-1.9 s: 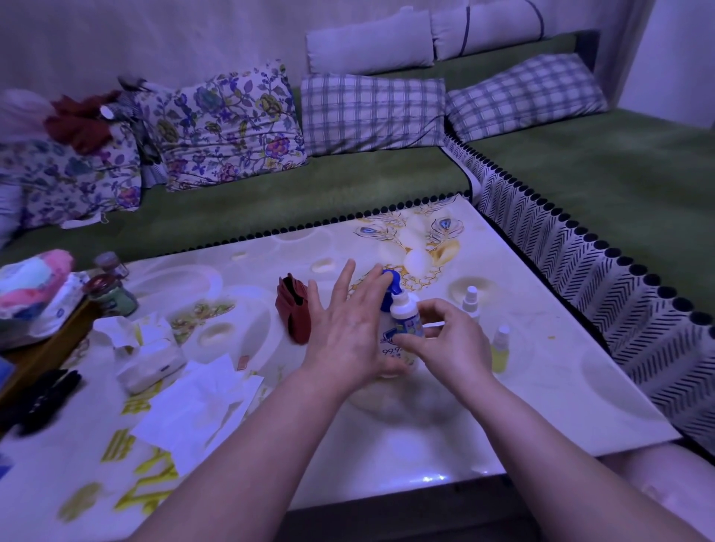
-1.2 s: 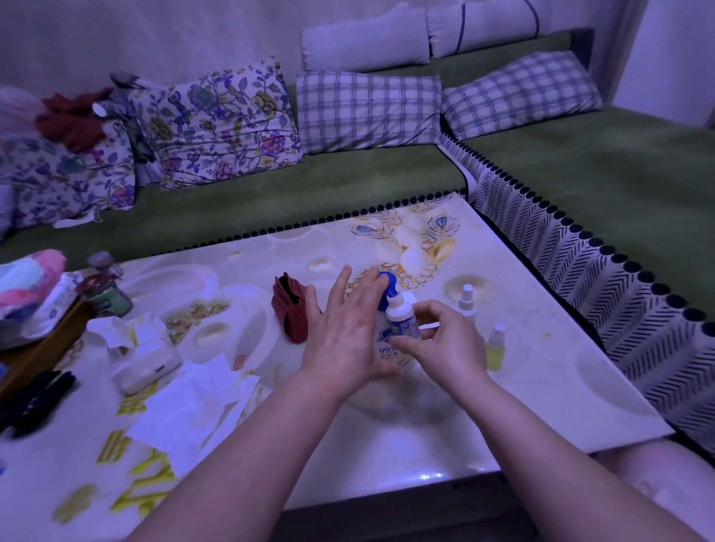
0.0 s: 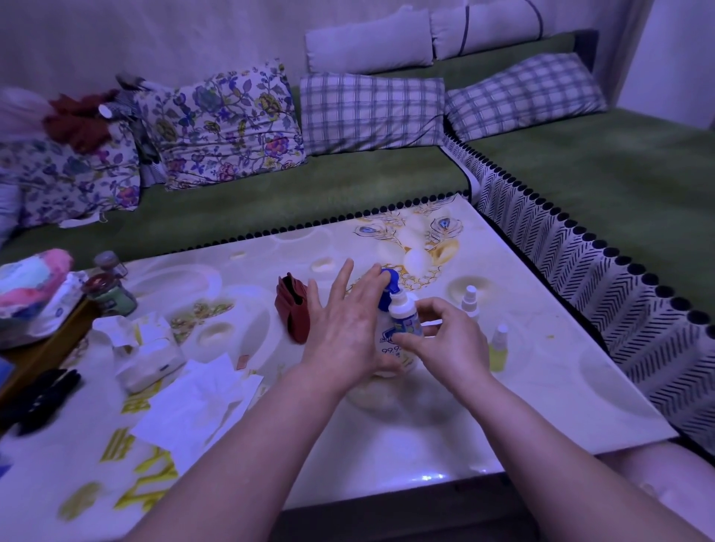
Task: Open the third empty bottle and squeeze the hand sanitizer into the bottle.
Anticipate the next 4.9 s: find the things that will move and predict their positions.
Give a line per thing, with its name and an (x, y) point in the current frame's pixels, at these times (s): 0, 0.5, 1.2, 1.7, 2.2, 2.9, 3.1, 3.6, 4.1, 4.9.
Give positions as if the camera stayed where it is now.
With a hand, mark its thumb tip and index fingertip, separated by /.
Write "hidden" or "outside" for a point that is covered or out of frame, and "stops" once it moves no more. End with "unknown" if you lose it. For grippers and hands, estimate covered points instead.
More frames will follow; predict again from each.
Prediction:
small bottle with blue label: (404, 316) (407, 323) (415, 319) (415, 321) (360, 390) (340, 415) (350, 417) (379, 411) (417, 404) (394, 405)
white spray cap with dip tube: hidden hidden hidden hidden hidden hidden hidden (289, 410) (310, 411) (340, 392)
left hand: (406, 363)/(389, 269) (409, 364)/(390, 276) (410, 359)/(390, 268) (397, 371)/(366, 262) (290, 399)/(295, 340) (270, 424)/(264, 400) (283, 424)/(276, 398) (299, 410)/(290, 393) (333, 413)/(327, 401) (354, 391)/(353, 376)
right hand: (394, 337)/(407, 316) (394, 344)/(410, 322) (401, 337)/(416, 316) (403, 345)/(411, 311) (352, 411)/(351, 383) (333, 437)/(332, 407) (344, 440)/(345, 410) (375, 428)/(374, 402) (411, 417)/(408, 396) (388, 421)/(378, 382)

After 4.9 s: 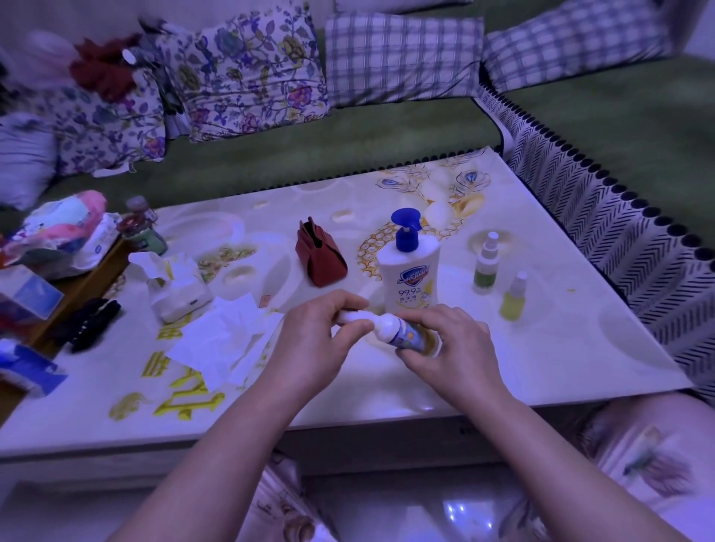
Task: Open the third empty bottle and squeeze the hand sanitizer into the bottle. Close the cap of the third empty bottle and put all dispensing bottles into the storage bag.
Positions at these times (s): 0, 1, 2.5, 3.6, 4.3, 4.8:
small bottle with blue label: (407, 335) (406, 323) (407, 322) (469, 277) (445, 279) (401, 278)
white spray cap with dip tube: (356, 318) (359, 306) (369, 305) (471, 246) (445, 249) (396, 250)
hand sanitizer bottle with blue pump: (409, 274) (409, 274) (409, 274) (419, 237) (422, 229) (422, 229)
left hand: (369, 318)/(369, 305) (372, 316)/(371, 289) (380, 305)/(375, 300) (427, 237)/(408, 214) (374, 223)/(361, 205) (324, 232)/(310, 253)
right hand: (400, 349)/(393, 314) (394, 338)/(388, 304) (400, 337)/(395, 304) (461, 288)/(473, 267) (436, 291)/(448, 268) (393, 291)/(404, 270)

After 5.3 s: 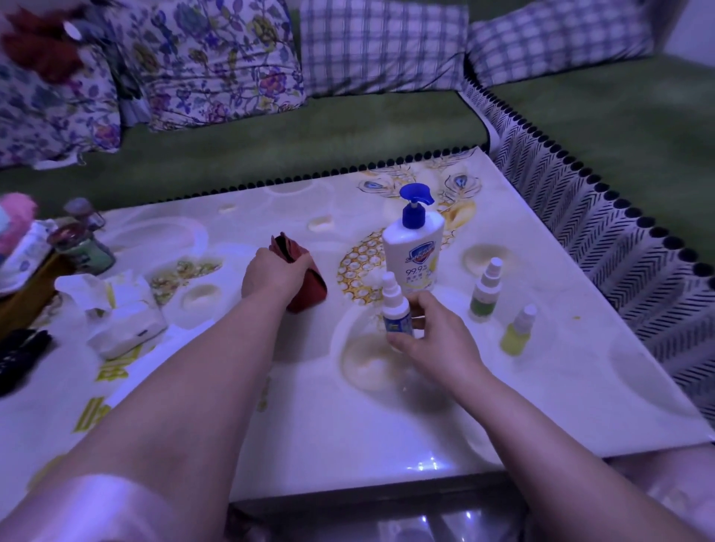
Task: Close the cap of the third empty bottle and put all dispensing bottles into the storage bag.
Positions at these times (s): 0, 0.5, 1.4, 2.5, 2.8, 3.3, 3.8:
small bottle with blue label: (398, 320) (414, 317) (423, 307) (410, 311) (408, 314) (393, 325) (388, 339)
white spray cap with dip tube: (390, 285) (412, 278) (438, 264) (424, 267) (419, 268) (390, 295) (391, 319)
small red storage bag: (299, 276) (350, 319) (375, 371) (377, 374) (377, 372) stops
left hand: (305, 255)/(280, 268) (319, 303)/(320, 304) (334, 323)/(339, 330) (367, 349)/(361, 333) (366, 355)/(359, 322) stops
right hand: (388, 335)/(396, 304) (402, 336)/(415, 309) (407, 324)/(425, 294) (396, 328)/(410, 293) (395, 327)/(408, 293) (389, 338)/(393, 314) (384, 322)/(387, 313)

